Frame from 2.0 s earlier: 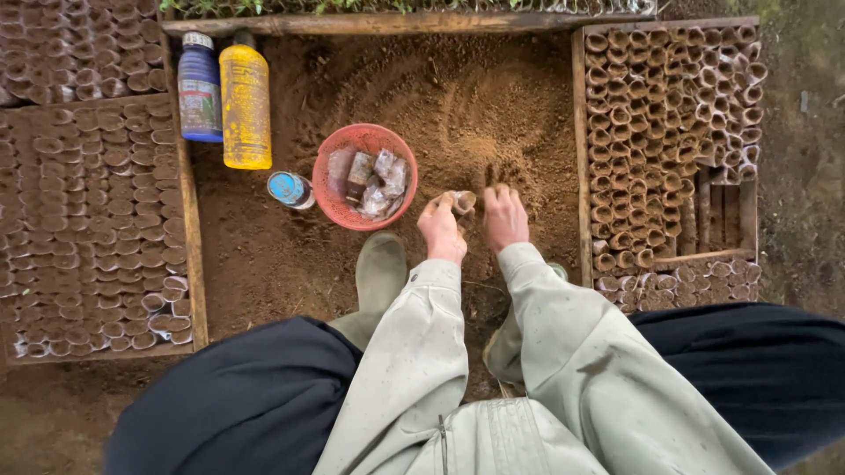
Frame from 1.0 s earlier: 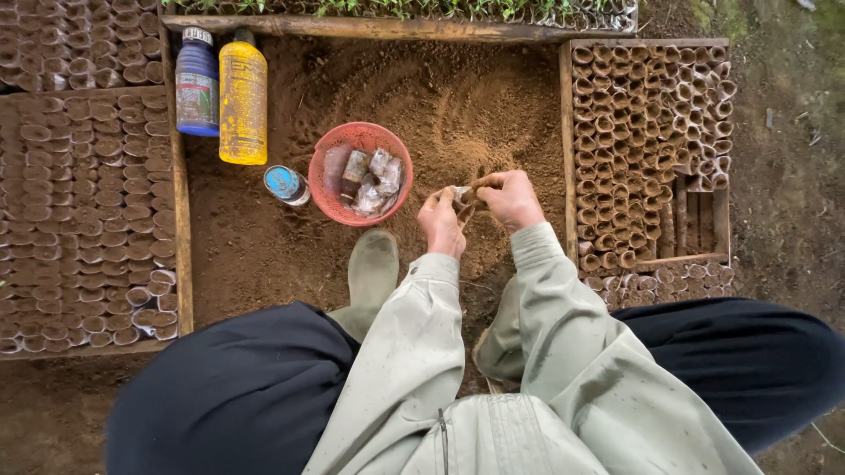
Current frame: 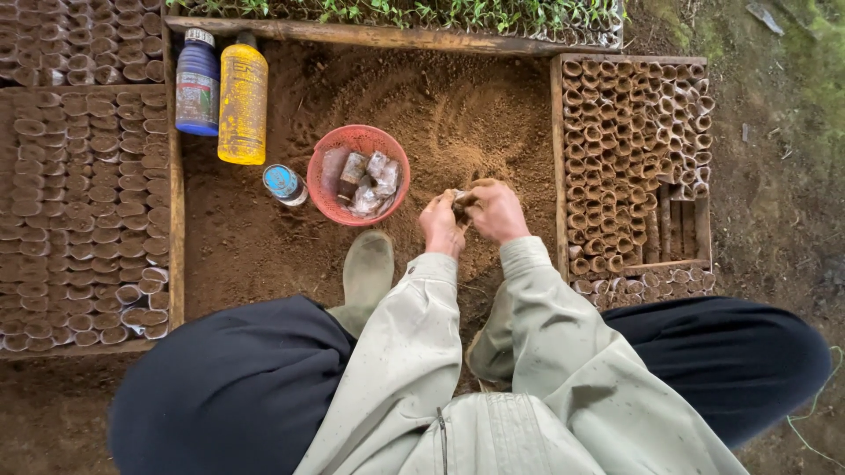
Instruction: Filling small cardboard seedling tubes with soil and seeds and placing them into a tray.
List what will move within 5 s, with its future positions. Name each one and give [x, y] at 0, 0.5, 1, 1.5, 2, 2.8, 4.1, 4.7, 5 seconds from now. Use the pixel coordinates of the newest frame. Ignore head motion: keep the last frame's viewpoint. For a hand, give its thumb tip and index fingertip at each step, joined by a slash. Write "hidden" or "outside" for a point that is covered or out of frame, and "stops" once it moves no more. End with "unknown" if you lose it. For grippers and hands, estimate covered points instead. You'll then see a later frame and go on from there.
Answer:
right hand: [468, 210]/[465, 201] [468, 208]/[467, 200] [472, 215]/[477, 203] [455, 214]/[454, 204] [468, 199]/[472, 193] [478, 213]/[483, 199] [476, 197]/[468, 189] [476, 197]/[463, 191] [482, 194]/[472, 186]

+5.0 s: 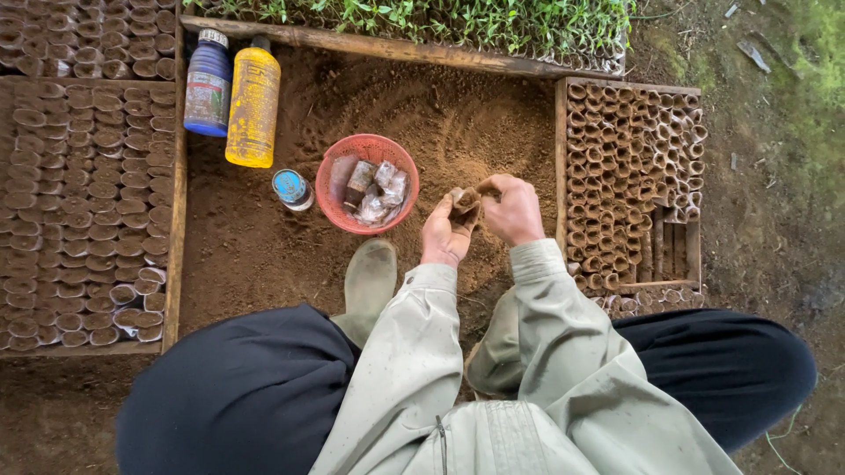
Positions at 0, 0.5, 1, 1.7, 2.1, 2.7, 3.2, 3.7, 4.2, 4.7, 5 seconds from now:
left hand: [445, 192]/[454, 187] [443, 195]/[453, 192] [440, 197]/[457, 191] [453, 191]/[456, 191] [452, 193]/[458, 189] [447, 194]/[457, 194] [454, 187]/[463, 190] [466, 197]/[466, 186] [443, 194]/[456, 188] stops
right hand: [483, 200]/[474, 192] [470, 204]/[468, 196] [473, 225]/[473, 203] [483, 193]/[484, 187] [480, 201]/[476, 188] [482, 195]/[476, 182] [475, 198]/[477, 185] [478, 193]/[474, 189] [467, 201]/[466, 197] [479, 195]/[477, 190] [460, 214]/[461, 208]

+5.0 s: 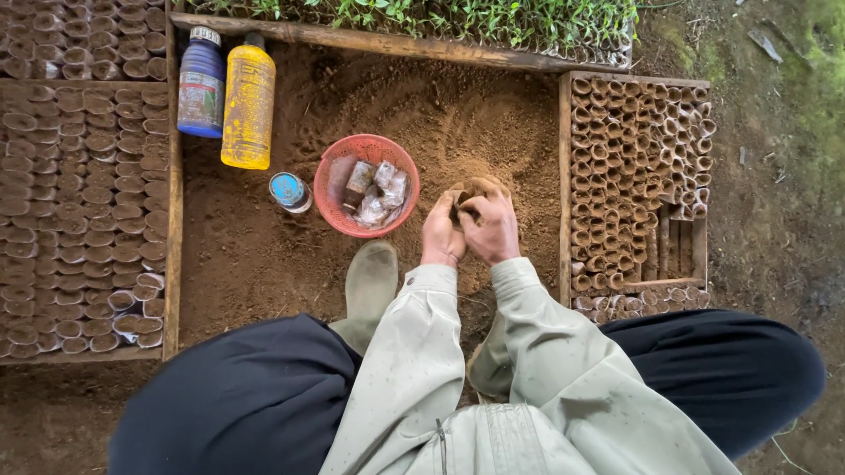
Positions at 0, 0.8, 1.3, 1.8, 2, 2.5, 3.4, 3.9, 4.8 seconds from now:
small soil-filled seedling tube: [459, 208] [455, 201] [465, 205] [470, 209] [470, 209] [465, 206] [488, 220] [532, 250] [601, 251]
left hand: [449, 192]/[458, 185] [433, 195]/[451, 189] [446, 188]/[455, 183] [456, 190]/[463, 183] [457, 191]/[463, 183] [451, 191]/[461, 182] [461, 197]/[479, 198] [515, 225]/[523, 230] [576, 243]/[567, 242]
right hand: [461, 212]/[462, 207] [471, 225]/[474, 201] [491, 193]/[492, 186] [479, 198]/[477, 187] [479, 199]/[473, 188] [469, 206]/[463, 197] [507, 206]/[508, 200] [541, 236]/[543, 231] [586, 250]/[587, 247]

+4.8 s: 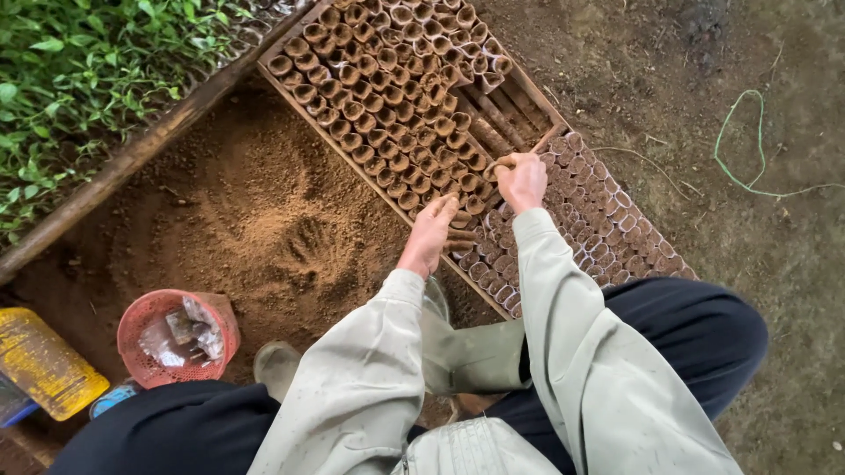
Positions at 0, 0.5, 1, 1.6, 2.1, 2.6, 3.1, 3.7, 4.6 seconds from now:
small soil-filled seedling tube: [500, 170] [493, 166] [489, 162] [491, 170] [492, 196] stops
left hand: [456, 197]/[456, 192] [451, 199]/[454, 197] [445, 200]/[448, 198] [388, 214]/[391, 216] [328, 275]/[312, 267] [289, 279]/[296, 276] [291, 271]/[300, 270] [288, 279]/[300, 272] [225, 296]/[216, 289]
right hand: [497, 168]/[496, 162] [486, 164]/[489, 159] [482, 161]/[488, 157] [484, 163]/[487, 158] [342, 258]/[339, 258] [344, 256]/[340, 253] [268, 258]/[272, 251] [209, 277]/[214, 275] [228, 274]/[243, 271]

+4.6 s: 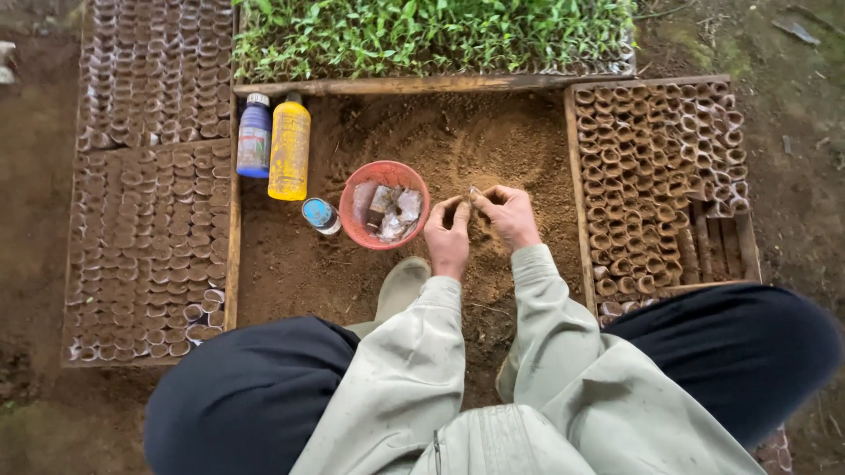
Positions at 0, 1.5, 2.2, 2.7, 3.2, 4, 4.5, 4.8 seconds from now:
small translucent seedling tube: [467, 198] [478, 202] [486, 218] stops
left hand: [467, 204]/[462, 197] [478, 204]/[469, 191] [482, 218]/[482, 216] [482, 219]/[482, 220] [480, 227]/[477, 226] [476, 223]/[475, 217] stops
right hand: [469, 195]/[474, 201] [482, 199]/[480, 208] [490, 216]/[491, 223] stops

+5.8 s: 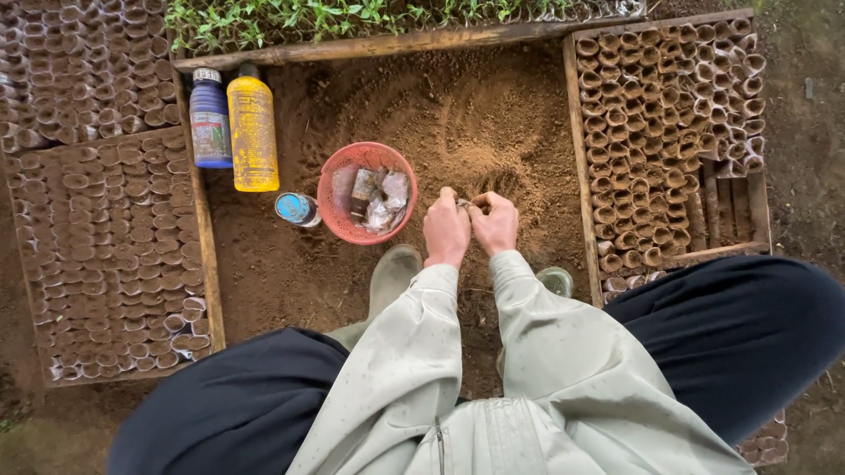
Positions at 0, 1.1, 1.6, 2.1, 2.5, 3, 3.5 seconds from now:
right hand: [469, 208]/[469, 203] [462, 197]/[467, 171] [487, 194]/[490, 187] [472, 203]/[469, 194] [481, 199]/[480, 190] [470, 208]/[475, 204] [474, 214]/[472, 209]

